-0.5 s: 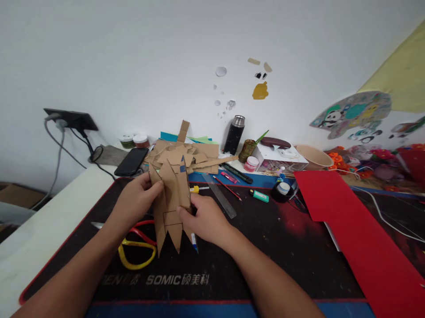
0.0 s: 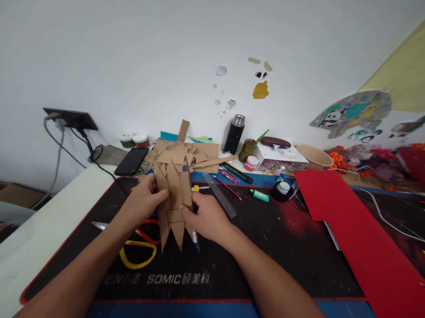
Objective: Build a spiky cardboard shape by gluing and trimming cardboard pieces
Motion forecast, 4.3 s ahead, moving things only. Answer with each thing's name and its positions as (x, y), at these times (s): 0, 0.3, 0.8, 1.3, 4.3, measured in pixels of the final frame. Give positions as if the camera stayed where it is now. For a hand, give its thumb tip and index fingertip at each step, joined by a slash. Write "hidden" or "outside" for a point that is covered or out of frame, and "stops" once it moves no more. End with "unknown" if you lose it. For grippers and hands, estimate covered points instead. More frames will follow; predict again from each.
right hand: (180, 208)/(186, 211) (181, 206)/(184, 207) (182, 205)/(187, 207) (183, 204)/(185, 206) (182, 206)/(182, 204)

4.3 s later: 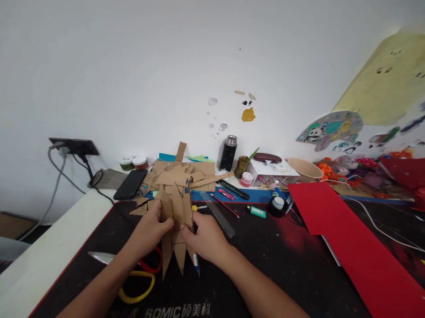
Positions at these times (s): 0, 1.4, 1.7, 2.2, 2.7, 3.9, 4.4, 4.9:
spiky cardboard shape: (178, 223) (177, 227) (179, 224) (172, 228) (168, 233) (186, 217) (181, 219) (175, 222)
left hand: (173, 218)/(175, 204) (175, 215)/(176, 205) (177, 220)/(178, 199) (169, 210)/(171, 206) (168, 205)/(167, 212) (187, 221)/(186, 206) (181, 213)/(182, 211) (173, 204)/(172, 212)
right hand: (181, 228)/(181, 226) (180, 229)/(185, 231) (182, 227)/(184, 226) (176, 233)/(183, 236) (171, 238)/(181, 241) (189, 215)/(191, 220) (183, 221)/(181, 217) (176, 230)/(181, 232)

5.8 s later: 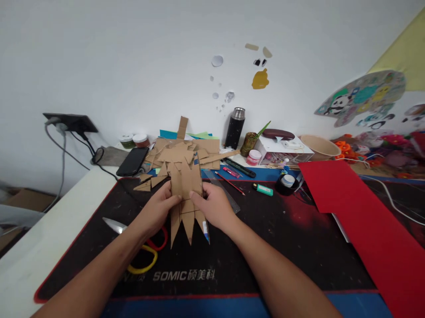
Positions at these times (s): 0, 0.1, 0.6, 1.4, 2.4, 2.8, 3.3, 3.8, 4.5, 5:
spiky cardboard shape: (187, 194) (187, 194) (186, 192) (188, 190) (191, 190) (192, 191) (190, 191) (190, 197) (192, 201) (193, 201)
left hand: (188, 196)/(188, 182) (188, 197)/(188, 181) (183, 189)/(185, 183) (182, 195)/(178, 195) (185, 198)/(186, 190) (186, 197)/(188, 192) (185, 194)/(185, 193) (186, 192)/(190, 185) (187, 199)/(185, 197) (189, 197)/(189, 197)
right hand: (190, 193)/(189, 196) (191, 193)/(189, 195) (191, 189)/(187, 191) (195, 192)/(196, 193) (197, 194)/(199, 194) (197, 195)/(199, 193) (194, 198)/(197, 195) (203, 172)/(196, 193) (196, 180)/(190, 193) (199, 177)/(185, 189)

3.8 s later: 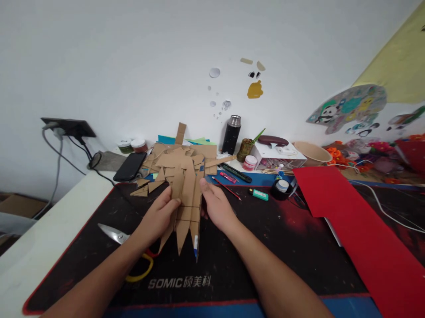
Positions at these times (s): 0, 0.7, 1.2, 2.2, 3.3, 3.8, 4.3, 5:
spiky cardboard shape: (187, 202) (189, 206) (189, 207) (199, 210) (198, 210) (185, 195) (178, 200) (165, 200)
left hand: (183, 198)/(186, 190) (183, 204)/(182, 202) (186, 202)/(186, 202) (197, 221)/(201, 208) (199, 208)/(197, 206) (184, 194)/(184, 187) (163, 186)/(185, 186) (148, 182)/(175, 179)
right hand: (199, 178)/(193, 198) (193, 186)/(187, 198) (196, 183)/(182, 195) (211, 174)/(180, 192) (206, 177)/(178, 193) (202, 177)/(187, 182) (190, 186)/(182, 200) (181, 195)/(182, 209)

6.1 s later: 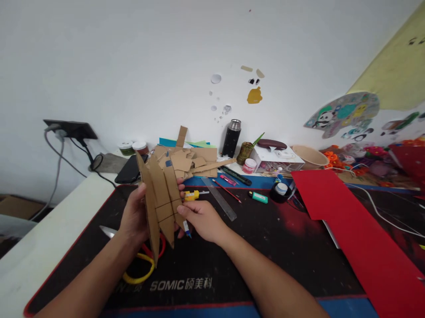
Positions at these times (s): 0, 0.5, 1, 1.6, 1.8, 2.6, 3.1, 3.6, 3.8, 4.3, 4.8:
spiky cardboard shape: (163, 201) (158, 202) (157, 205) (157, 206) (158, 207) (177, 201) (180, 195) (183, 198) (182, 198) stops
left hand: (148, 184)/(176, 180) (148, 181)/(176, 181) (152, 183)/(175, 181) (152, 182)/(174, 180) (152, 183)/(174, 179) (165, 182)/(185, 188) (183, 196)/(180, 190) (187, 200)/(183, 194) stops
right hand: (176, 207)/(176, 222) (173, 209)/(172, 223) (166, 217)/(162, 235) (167, 218)/(152, 241) (165, 220)/(155, 240) (189, 192)/(186, 203) (196, 187)/(193, 193) (193, 190)/(196, 201) (196, 188)/(198, 202) (203, 179)/(203, 195) (204, 179)/(205, 199)

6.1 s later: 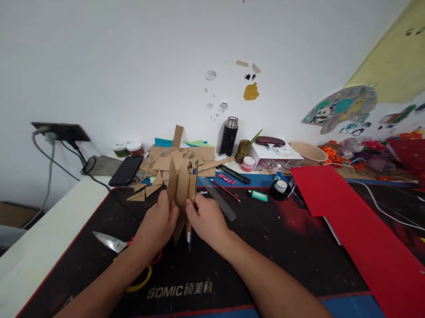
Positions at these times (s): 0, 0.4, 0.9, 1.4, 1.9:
spiky cardboard shape: (183, 197) (185, 196) (187, 195) (188, 198) (199, 184)
left hand: (174, 203)/(174, 203) (175, 206)/(175, 191) (180, 202)/(175, 190) (180, 197)/(181, 185) (165, 215)/(164, 213)
right hand: (187, 202)/(190, 210) (189, 203)/(189, 207) (189, 202)/(191, 205) (188, 200)/(187, 207) (209, 178)/(212, 187)

